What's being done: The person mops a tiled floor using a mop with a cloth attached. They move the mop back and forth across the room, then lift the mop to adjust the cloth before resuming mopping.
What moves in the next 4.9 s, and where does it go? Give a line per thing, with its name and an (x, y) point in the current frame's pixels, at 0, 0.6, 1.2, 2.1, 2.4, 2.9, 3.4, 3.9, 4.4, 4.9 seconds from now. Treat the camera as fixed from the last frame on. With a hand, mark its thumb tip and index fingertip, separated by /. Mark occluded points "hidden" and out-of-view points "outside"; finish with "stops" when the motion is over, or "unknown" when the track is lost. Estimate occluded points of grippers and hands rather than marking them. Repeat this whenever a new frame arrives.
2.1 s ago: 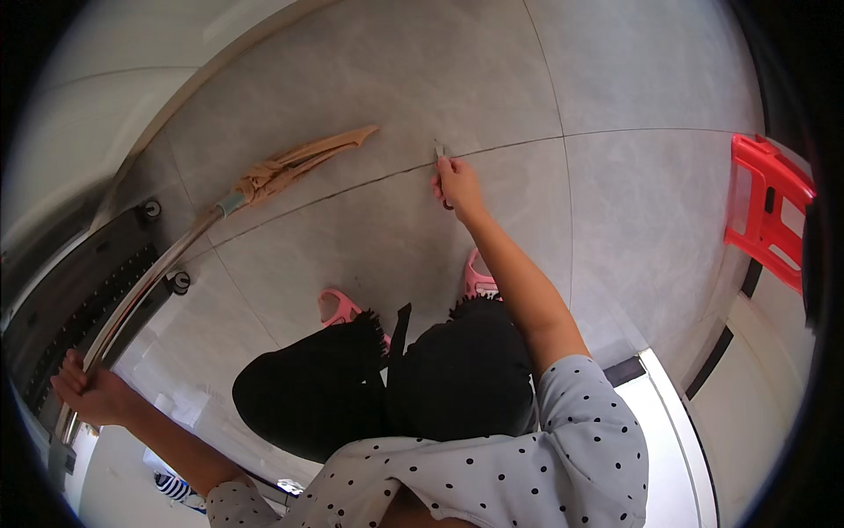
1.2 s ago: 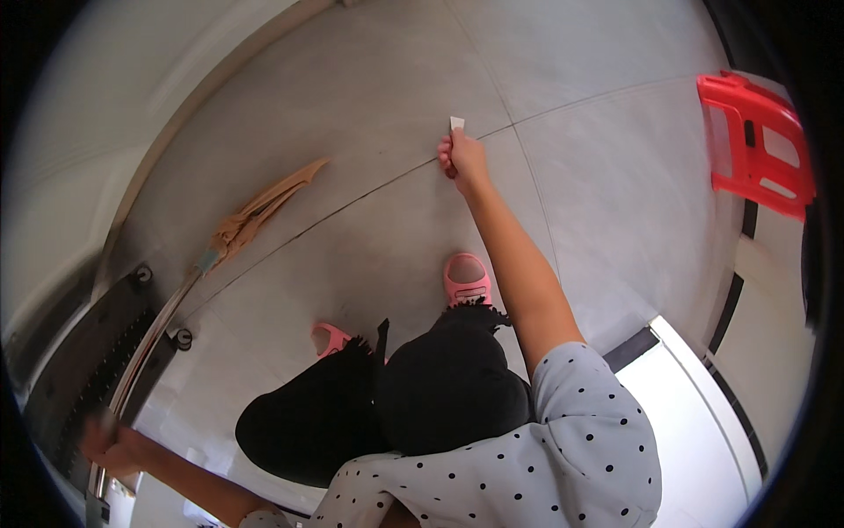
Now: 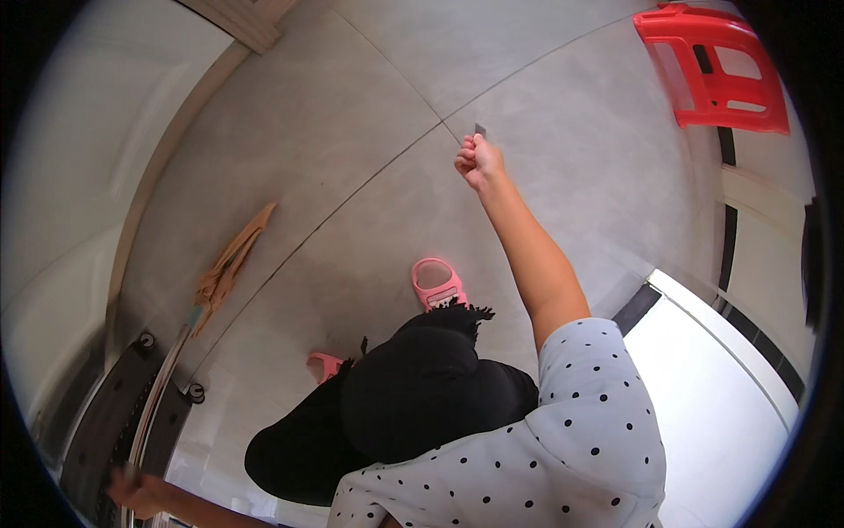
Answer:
mop with tan cloth: (183, 337) (179, 339) (181, 343) (184, 339) (187, 339) (192, 344) (188, 342) (191, 342) (189, 345) (170, 349)
small scraper with red handle: (477, 136) (530, 218) (548, 208) (277, 94) (275, 101) (260, 70) (253, 68) (245, 77) (249, 93) (187, 170)
left hand: (120, 472)/(114, 469) (105, 487)/(125, 488) (106, 491)/(112, 485) (128, 501)/(147, 507) (137, 510)/(139, 495) (153, 521)/(153, 513) (138, 503)/(153, 503) (146, 499)/(149, 496) (154, 519)/(172, 527) (142, 507)/(159, 515)
right hand: (476, 134)/(467, 139) (531, 211)/(522, 215) (550, 206)/(544, 214) (276, 96)/(279, 87) (274, 107)/(276, 116) (265, 77)/(262, 80) (254, 75)/(255, 78) (248, 82)/(251, 86) (250, 94)/(250, 99) (189, 173)/(191, 186)

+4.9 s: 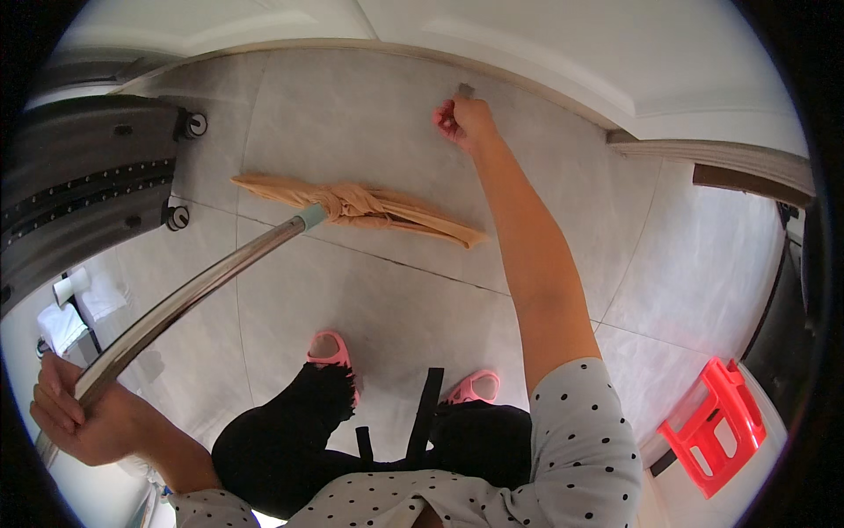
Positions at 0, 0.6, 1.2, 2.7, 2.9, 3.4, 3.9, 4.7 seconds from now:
mop with tan cloth: (283, 232) (271, 233) (244, 242) (221, 327) (194, 348) hidden hidden hidden
small scraper with red handle: (462, 96) (415, 88) (415, 84) (485, 271) (581, 291) hidden hidden hidden
left hand: (42, 390)/(70, 429) (53, 389)/(76, 420) (63, 418)/(92, 422) (75, 419)/(93, 430) (77, 387)/(86, 392) unknown
right hand: (456, 98)/(446, 110) (403, 103)/(394, 112) (412, 84)/(403, 94) (486, 274)/(484, 280) (580, 303)/(570, 291) unknown

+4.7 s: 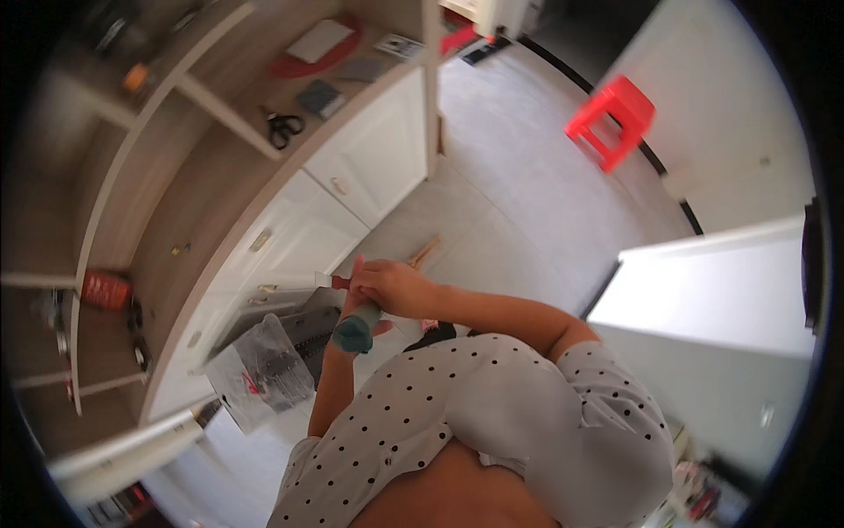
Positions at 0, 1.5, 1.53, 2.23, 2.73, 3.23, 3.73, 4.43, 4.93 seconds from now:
mop with tan cloth: (374, 301) (424, 340) (426, 339) (434, 336) (433, 339) (437, 340) (442, 342) (478, 341) (463, 264)
small scraper with red handle: (338, 282) hidden hidden (376, 443) (376, 438) (355, 421) hidden hidden hidden
left hand: (394, 320)/(361, 261) (414, 466)/(417, 465) (414, 465)/(416, 463) (376, 445)/(372, 455) (379, 433)/(379, 444) (366, 425)/(364, 426) (381, 429)/(380, 421) (438, 337)/(442, 345) (470, 286)/(468, 291)
right hand: (371, 294)/(364, 291) (469, 337)/(470, 328) (470, 336)/(471, 327) (494, 340)/(494, 329) (491, 344)/(490, 332) (495, 346)/(494, 333) (490, 358)/(488, 342) (532, 394)/(524, 395) (488, 339)/(478, 343)

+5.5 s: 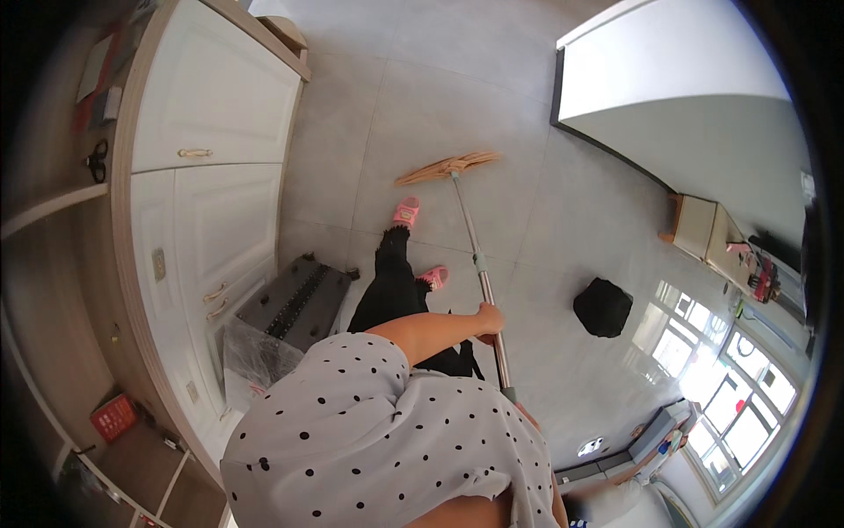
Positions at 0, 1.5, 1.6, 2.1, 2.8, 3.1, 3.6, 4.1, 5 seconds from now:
mop with tan cloth: (481, 271) (506, 212) (507, 237) (523, 190) (489, 255) (506, 301) (452, 228) (518, 303) (527, 275)
left hand: (499, 324)/(496, 330) (493, 278)/(486, 280) (493, 303)/(485, 304) (513, 247)/(501, 254) (445, 337)/(446, 328) (485, 362)/(478, 366) (441, 255)/(435, 260) (515, 331)/(510, 334) (517, 288)/(505, 291)
right hand: (522, 403)/(511, 404) (526, 364)/(514, 361) (520, 391)/(508, 389) (522, 348)/(501, 340) (472, 381)/(457, 388) (476, 438)/(460, 440) (484, 348)/(473, 325) (559, 400)/(546, 385) (534, 368)/(519, 364)

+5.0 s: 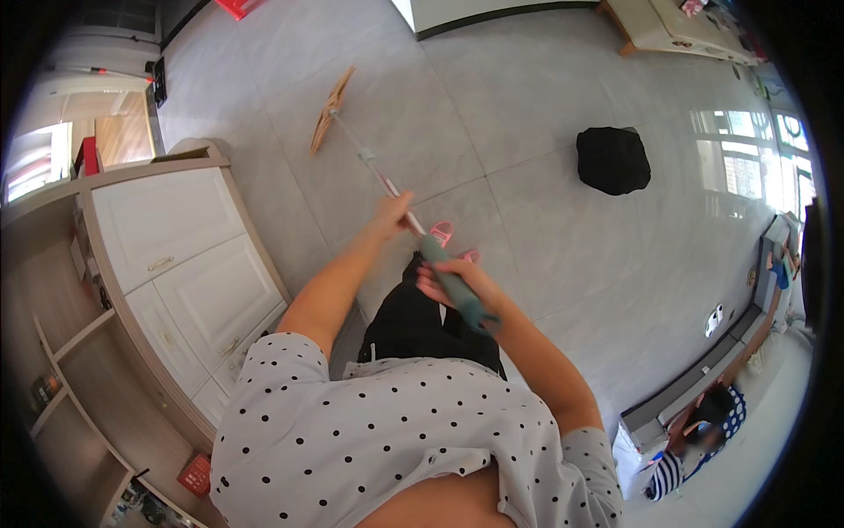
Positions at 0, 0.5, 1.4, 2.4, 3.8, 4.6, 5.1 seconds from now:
mop with tan cloth: (380, 174) (465, 214) (518, 321) (519, 332) (500, 314) (629, 376) (589, 374)
left hand: (411, 192)/(409, 203) (483, 256)/(478, 264) (535, 342)/(528, 349) (561, 360)/(558, 369) (519, 315)/(516, 320) (628, 401)/(619, 399) (582, 369)/(578, 376)
right hand: (439, 260)/(428, 265) (529, 328)/(514, 323) (571, 417)/(559, 400) (596, 438)/(590, 415) (567, 383)/(553, 377) (642, 451)/(636, 448) (623, 424)/(613, 418)

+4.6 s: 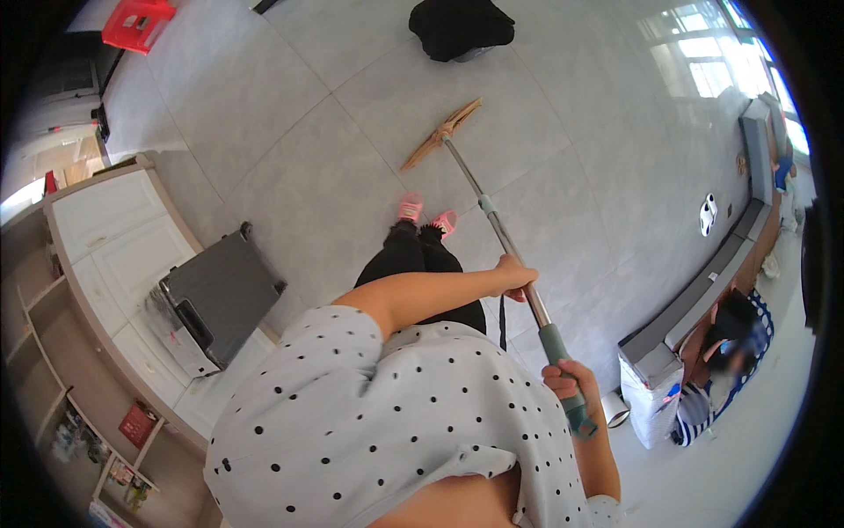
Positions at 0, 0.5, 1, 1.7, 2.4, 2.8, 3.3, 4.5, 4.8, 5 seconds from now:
mop with tan cloth: (498, 227) (384, 220) (495, 207) (607, 227) (612, 217) (674, 243) (646, 211) (731, 188) (726, 153) (723, 137)
left hand: (533, 279)/(521, 281) (417, 234)/(415, 245) (520, 229)/(519, 231) (630, 265)/(626, 272) (626, 253)/(622, 256) (685, 279)/(681, 283) (653, 227)/(650, 235) (546, 335)/(541, 340) (525, 273)/(520, 272) (493, 197)/(492, 197)
right hand: (565, 363)/(552, 357) (465, 295)/(450, 287) (589, 264)/(578, 269) (684, 323)/(667, 312) (679, 288)/(671, 291) (722, 315)/(715, 319) (696, 269)/(696, 275) (774, 209)/(765, 207) (765, 165)/(756, 164) (767, 145)/(753, 140)

